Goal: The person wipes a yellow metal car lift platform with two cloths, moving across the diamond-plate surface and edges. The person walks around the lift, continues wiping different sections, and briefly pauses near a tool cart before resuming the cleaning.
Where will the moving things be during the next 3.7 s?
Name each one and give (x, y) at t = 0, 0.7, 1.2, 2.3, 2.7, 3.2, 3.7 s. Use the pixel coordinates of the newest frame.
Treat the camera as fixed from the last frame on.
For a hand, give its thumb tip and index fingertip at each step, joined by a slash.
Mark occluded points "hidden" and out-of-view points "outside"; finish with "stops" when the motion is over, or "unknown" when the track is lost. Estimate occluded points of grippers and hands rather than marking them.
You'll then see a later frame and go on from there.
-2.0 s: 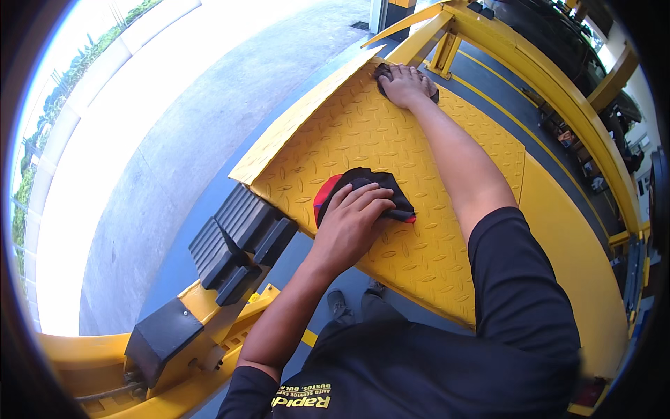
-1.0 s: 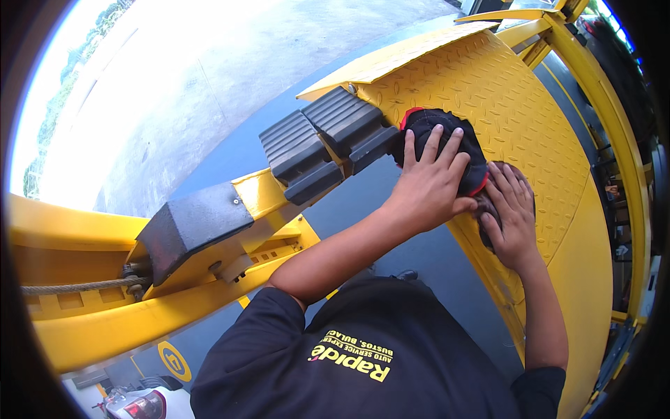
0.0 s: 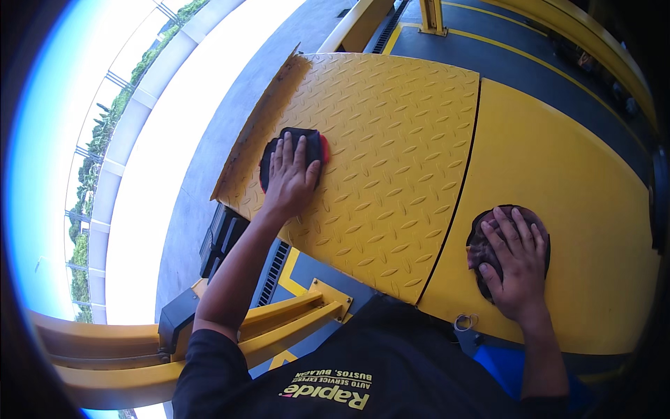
black and red cloth: (294, 159) (297, 152) (282, 106) (454, 131) (458, 264) (502, 107) (477, 216)
brownish-gray round cloth: (508, 249) (555, 294) (555, 293) (560, 292) (559, 295) (567, 314) (553, 303)
left hand: (318, 166)/(303, 139) (317, 162)/(309, 134) (303, 108)/(298, 91) (467, 160)/(481, 131) (445, 304)/(479, 279) (518, 130)/(526, 110) (469, 239)/(498, 223)
right hand: (486, 267)/(490, 227) (538, 299)/(554, 266) (538, 305)/(552, 279) (540, 299)/(555, 275) (540, 299)/(556, 276) (560, 308)/(578, 291) (549, 284)/(570, 269)

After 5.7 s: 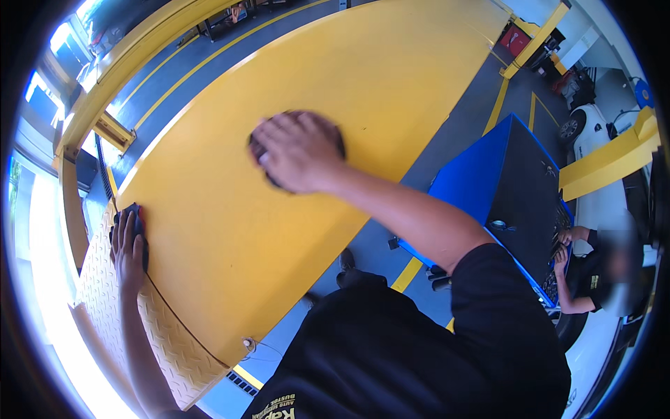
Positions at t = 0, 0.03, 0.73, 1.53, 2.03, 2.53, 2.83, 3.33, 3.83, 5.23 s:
black and red cloth: (130, 237) (129, 238) (138, 195) (135, 200) (133, 201) (137, 198) (133, 198) (138, 195) (137, 198) (125, 207)
brownish-gray round cloth: (297, 150) (324, 131) (204, 209) (360, 57) (386, 47) (366, 36) (209, 132) (351, 45) (287, 80) (357, 24)
left hand: (138, 233)/(130, 211) (137, 235)/(129, 213) (145, 191)/(141, 169) (138, 204)/(134, 182) (138, 204)/(132, 183) (142, 200)/(136, 178) (135, 204)/(131, 182) (141, 197)/(137, 176) (142, 197)/(136, 178) (127, 208)/(123, 191)
right hand: (268, 159)/(263, 131) (299, 134)/(296, 109) (182, 226)/(173, 196) (342, 50)/(350, 35) (365, 39)/(372, 26) (344, 30)/(351, 19) (187, 150)/(182, 129) (322, 43)/(327, 31) (265, 82)/(264, 62) (332, 19)/(337, 11)

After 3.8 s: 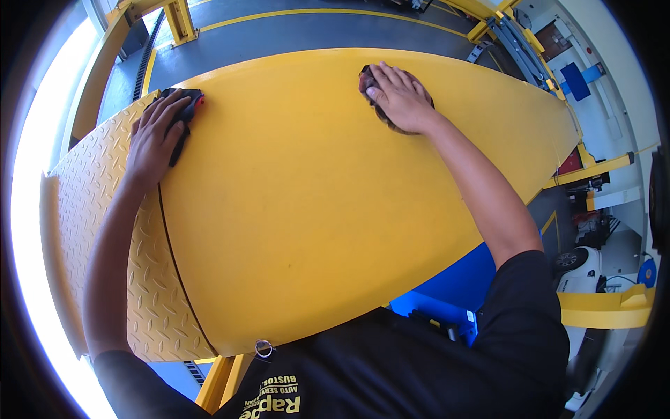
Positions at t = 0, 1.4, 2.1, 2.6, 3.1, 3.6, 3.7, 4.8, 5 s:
black and red cloth: (173, 122) (153, 123) (156, 114) (170, 112) (166, 210) (210, 266) (188, 207) (295, 112) (339, 281)
brownish-gray round cloth: (395, 98) (468, 82) (206, 207) (400, 204) (463, 202) (461, 214) (461, 215) (403, 229) (450, 214)
left hand: (180, 124)/(184, 98) (155, 126)/(159, 103) (165, 115)/(167, 89) (175, 117)/(176, 87) (178, 219)/(181, 175) (219, 262)/(217, 222) (202, 205)/(201, 167) (302, 128)/(313, 97) (344, 293)/(372, 263)
right hand: (376, 87)/(382, 65) (452, 63)/(458, 57) (177, 234)/(168, 192) (364, 195)/(380, 164) (449, 187)/(457, 171) (456, 209)/(460, 189) (452, 212)/(456, 190) (376, 252)/(374, 212) (420, 220)/(429, 187)

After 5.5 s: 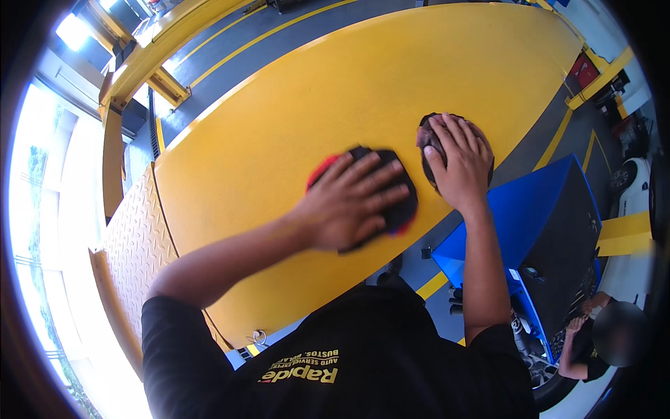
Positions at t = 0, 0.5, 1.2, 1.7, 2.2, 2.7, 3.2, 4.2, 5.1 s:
black and red cloth: (363, 196) (381, 132) (443, 167) (451, 99) (348, 28) (501, 126) (337, 15) (325, 9) (574, 87)
brownish-gray round cloth: (454, 152) (462, 149) (502, 116) (507, 111) (509, 102) (527, 93) (522, 91) (523, 87) (568, 240)
left hand: (368, 215)/(391, 186) (389, 152)/(402, 123) (447, 166)/(463, 139) (459, 113)/(464, 89) (353, 27)/(347, 15) (508, 142)/(520, 126) (341, 17)/(348, 9) (335, 4)/(334, 9) (583, 86)/(573, 84)
right hand: (423, 152)/(426, 123) (443, 140)/(447, 119) (485, 111)/(486, 93) (493, 104)/(493, 90) (493, 99)/(495, 84) (518, 84)/(519, 74) (514, 86)/(515, 75) (518, 81)/(516, 72) (560, 233)/(568, 227)

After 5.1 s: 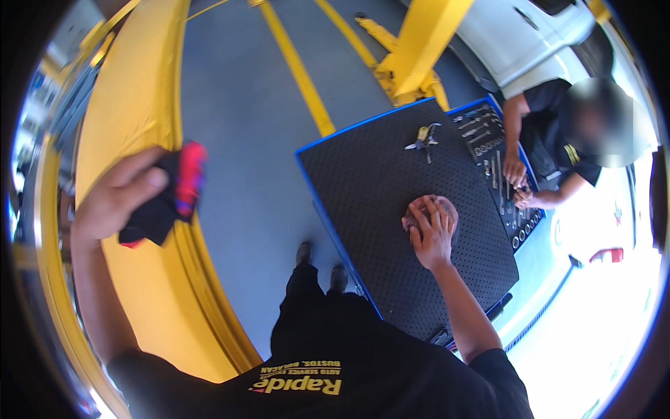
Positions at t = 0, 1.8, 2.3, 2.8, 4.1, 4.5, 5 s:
black and red cloth: (164, 195) (384, 104) (358, 140) (141, 246) (135, 63) (148, 47) (160, 38)
brownish-gray round cloth: (430, 219) (433, 241) (299, 353) (110, 244) (129, 159) (143, 341) (132, 344)
left hand: (154, 176)/(160, 167) (398, 111)/(402, 112) (349, 138)/(356, 151) (137, 261)/(141, 276) (131, 131)/(119, 136) (127, 317)/(120, 327) (114, 319)/(116, 336)
right hand: (415, 229)/(414, 206) (425, 221)/(441, 211) (285, 351)/(297, 351) (101, 202)/(95, 251) (126, 47)/(122, 68) (142, 29)/(135, 49) (156, 21)/(149, 39)

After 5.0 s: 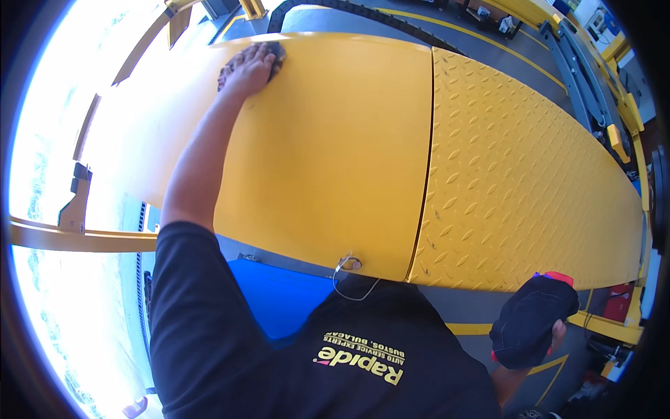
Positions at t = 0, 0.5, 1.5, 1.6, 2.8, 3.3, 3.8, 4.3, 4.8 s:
black and red cloth: (533, 319) (535, 309) (523, 306) (524, 305) (148, 241) (187, 251) (196, 248) (197, 244) (197, 255)
brownish-gray round cloth: (251, 67) (236, 72) (243, 99) (234, 102) (262, 133) (178, 185) (240, 190) (264, 36) (245, 59)
left hand: (275, 60)/(265, 49) (257, 70)/(251, 55) (262, 99)/(257, 79) (252, 107)/(251, 84) (145, 250)/(135, 229) (173, 257)/(174, 245) (188, 246)/(189, 239) (187, 242)/(188, 235) (189, 249)/(190, 243)
right hand: (558, 326)/(548, 302) (560, 319)/(549, 298) (551, 321)/(539, 288) (557, 314)/(546, 280) (245, 130)/(243, 106) (163, 206)/(149, 173) (233, 192)/(223, 189) (239, 38)/(248, 32) (223, 64)/(230, 44)

